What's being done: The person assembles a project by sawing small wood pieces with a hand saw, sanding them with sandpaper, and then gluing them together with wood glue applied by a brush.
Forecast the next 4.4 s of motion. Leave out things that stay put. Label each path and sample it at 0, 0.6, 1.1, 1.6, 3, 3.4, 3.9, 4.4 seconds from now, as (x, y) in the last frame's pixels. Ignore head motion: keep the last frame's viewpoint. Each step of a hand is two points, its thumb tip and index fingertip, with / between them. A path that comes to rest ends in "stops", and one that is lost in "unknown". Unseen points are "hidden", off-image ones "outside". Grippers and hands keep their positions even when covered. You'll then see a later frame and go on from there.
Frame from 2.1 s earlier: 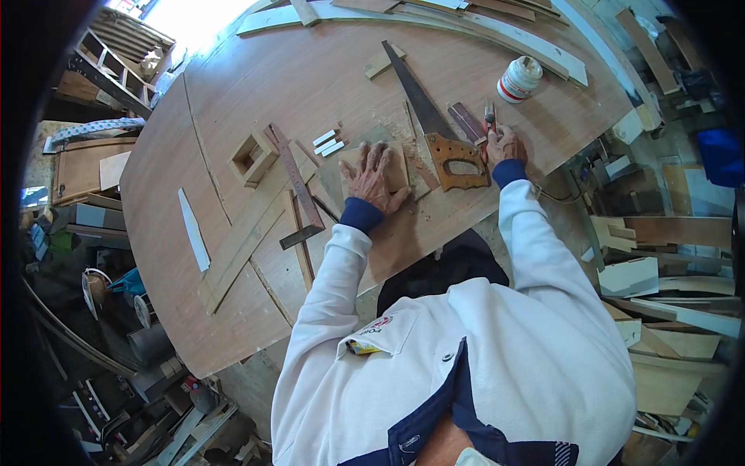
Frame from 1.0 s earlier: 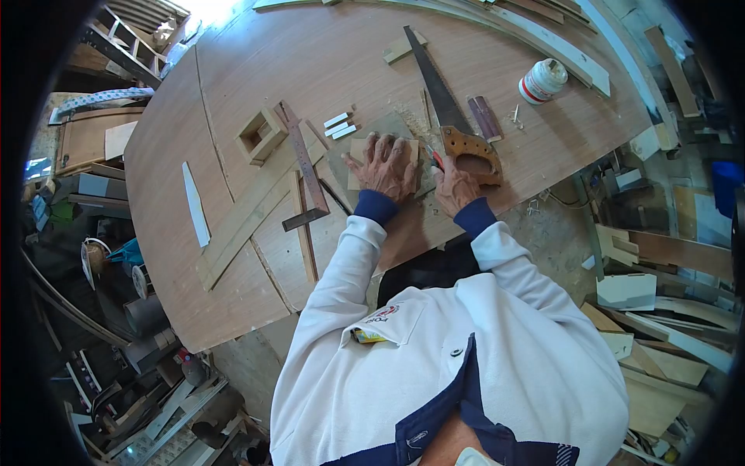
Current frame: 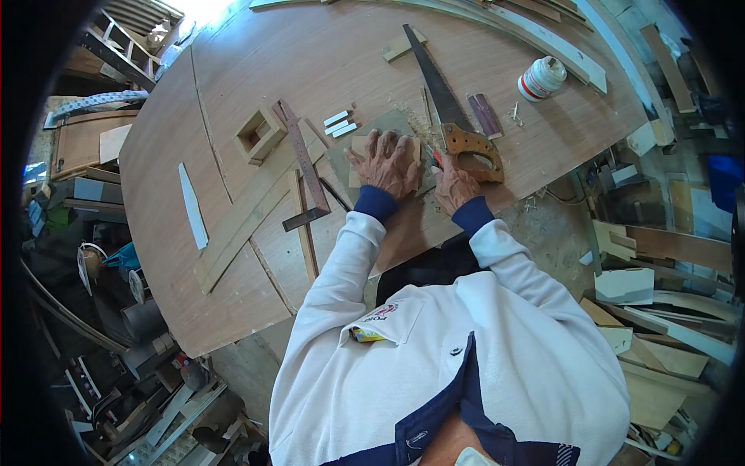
red utility knife: (438, 158) (437, 159) (442, 138) (451, 116) (458, 127) (501, 123) (504, 127) (510, 136)
square plywood board: (384, 163) (386, 162) (385, 161) (390, 157) (406, 152) (398, 150) (390, 155) (390, 155)
left hand: (417, 166)/(405, 138) (411, 168)/(386, 133) (398, 192)/(377, 140) (408, 183)/(377, 136) (372, 149)/(369, 146) (364, 149)/(361, 145) (342, 144)/(334, 133) (350, 146)/(336, 137)
right hand: (434, 170)/(444, 165) (433, 171)/(438, 161) (442, 152)/(451, 144) (451, 128)/(458, 122) (446, 143)/(446, 146) (502, 134)/(507, 118) (504, 136)/(510, 121) (412, 154)/(423, 138)

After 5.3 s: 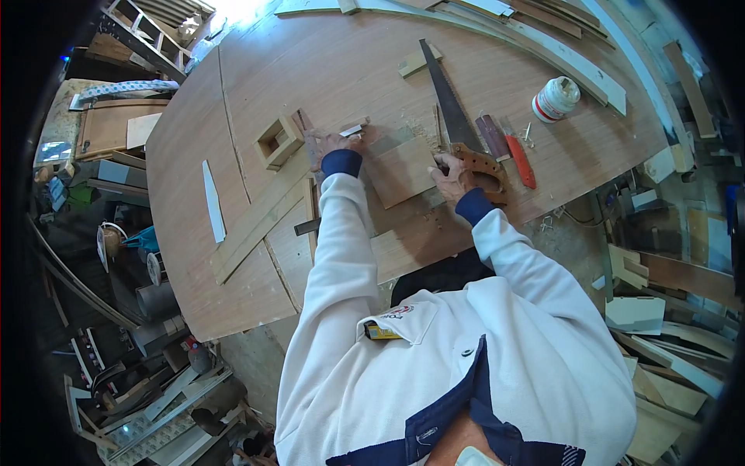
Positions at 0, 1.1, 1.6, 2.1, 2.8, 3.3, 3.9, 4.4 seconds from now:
small white-faced wood block: (355, 139) (338, 165) (332, 169) (364, 166) (391, 152) stops
white glue jar with red label: (555, 99) (555, 99) (555, 99) (555, 99) (555, 99) (555, 99) (515, 102) (504, 100)
left hand: (360, 138)/(311, 135) (325, 168)/(329, 156) (329, 178)/(325, 163) (371, 171)/(371, 167) (397, 158)/(389, 148) (393, 154)/(385, 149) (388, 155)/(381, 153) (388, 152)/(379, 150)
right hand: (432, 169)/(433, 161) (436, 162)/(434, 150) (433, 165)/(427, 161) (427, 153)/(426, 138) (472, 162)/(473, 160) (561, 124)/(575, 117) (503, 117)/(523, 87) (507, 94)/(511, 76)

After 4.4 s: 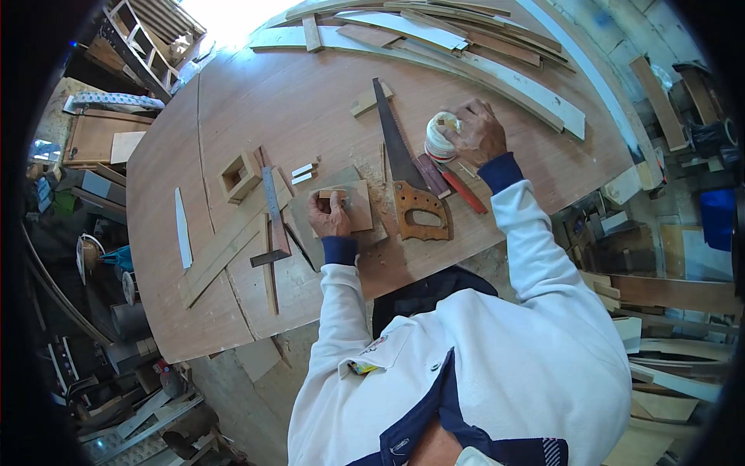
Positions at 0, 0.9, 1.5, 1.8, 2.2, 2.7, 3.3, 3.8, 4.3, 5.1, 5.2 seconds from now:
small white-faced wood block: (332, 193) (357, 173) (406, 144) (408, 142) (407, 143) (408, 143) (412, 139) (410, 138) (404, 140) (354, 164) (350, 171)
glue-coated brush stick: (455, 123) (484, 112) (476, 131) (473, 132) (472, 136) (474, 138) (465, 135) (461, 136) (454, 140) (457, 152) (456, 153)
left hand: (333, 191)/(325, 189) (359, 171)/(346, 165) (401, 141)/(402, 140) (402, 141)/(399, 141) (406, 141)/(397, 142) (408, 140)/(397, 140) (405, 137)/(407, 139) (402, 137)/(409, 136) (393, 139)/(402, 138) (357, 166)/(345, 156) (349, 173)/(338, 163)
right hand: (444, 130)/(449, 111) (519, 104)/(518, 104) (523, 124)/(522, 125) (518, 125)/(517, 126) (517, 131)/(516, 133) (517, 133)/(516, 134) (508, 137)/(509, 140) (502, 139)/(503, 142) (498, 142)/(498, 144) (495, 155)/(496, 157) (495, 157)/(497, 158)

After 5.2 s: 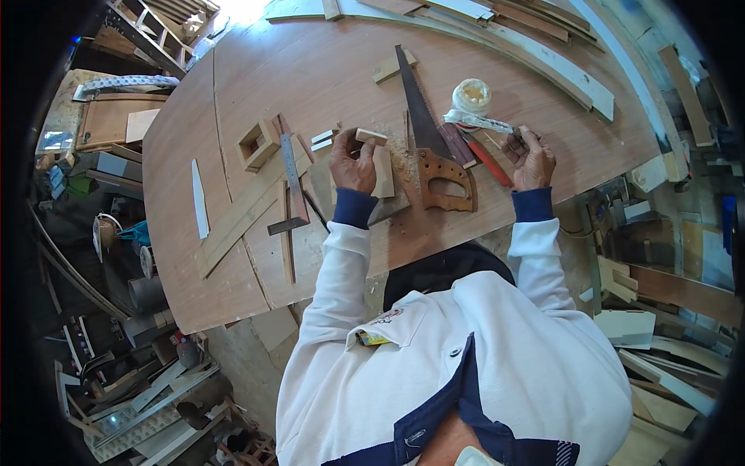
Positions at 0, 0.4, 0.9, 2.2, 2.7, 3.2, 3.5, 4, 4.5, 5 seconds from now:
glue-coated brush stick: (483, 122) (482, 124) (483, 125) (482, 129) (477, 131) stops
left hand: (370, 138)/(359, 129) (374, 149)/(372, 134) (375, 151)/(372, 136) (378, 160)/(361, 131) (368, 170)/(345, 143) (372, 159)/(362, 142) stops

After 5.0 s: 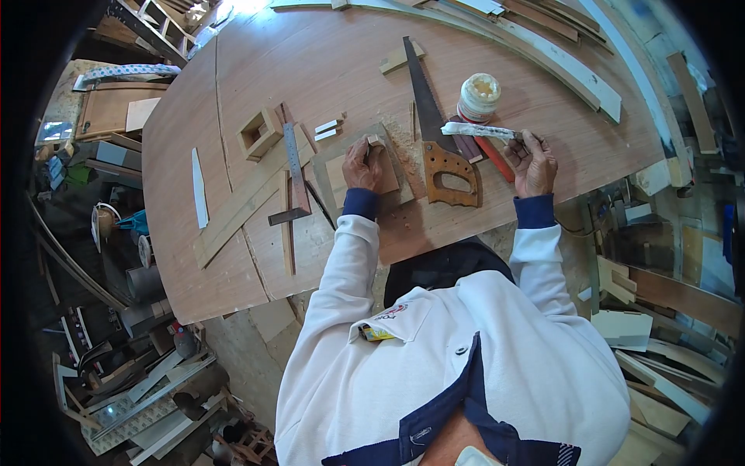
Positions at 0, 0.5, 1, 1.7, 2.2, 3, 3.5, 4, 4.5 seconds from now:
small white-faced wood block: (327, 133) (327, 133) (327, 133) (327, 133) (327, 134) (325, 134) (323, 130) (369, 125) (379, 138)
glue-coated brush stick: (483, 130) (482, 132) (482, 135) (483, 135) (485, 135) (498, 123) (464, 112) (428, 126) (435, 136)
left hand: (376, 148)/(370, 136) (377, 148)/(369, 132) (377, 149)/(373, 137) (375, 149)/(372, 136) (326, 140)/(318, 123) (328, 137)/(318, 133) (334, 127)/(327, 116) (371, 139)/(365, 124) (377, 149)/(372, 135)
right hand: (527, 133)/(528, 132) (525, 135)/(527, 135) (525, 139)/(526, 138) (527, 140)/(528, 138) (528, 141)/(527, 138) (536, 139)/(536, 136) (511, 137)/(510, 132) (482, 144)/(480, 138) (486, 160)/(491, 157)

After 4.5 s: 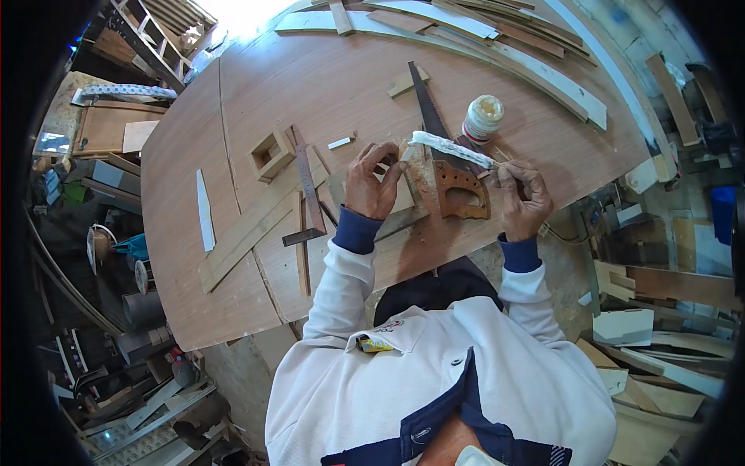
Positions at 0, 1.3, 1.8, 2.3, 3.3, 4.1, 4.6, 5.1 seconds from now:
small white-faced wood block: (405, 155) (414, 152) (414, 149) (420, 153) (397, 175) (398, 196) (404, 197) (404, 199)
glue-coated brush stick: (458, 151) (460, 162) (461, 165) (466, 158) (492, 161) (509, 165) (505, 170) (503, 174)
left hand: (404, 165)/(399, 152) (409, 165)/(404, 152) (409, 163)/(405, 150) (416, 167)/(413, 154) (389, 188)/(388, 175) (393, 202)/(392, 182) (400, 201)/(395, 195) (405, 204)/(400, 197)
right hand: (502, 171)/(507, 168) (494, 195)/(499, 195) (495, 200)/(501, 198) (500, 191)/(505, 191) (523, 195)/(530, 193) (539, 194)/(546, 191) stops

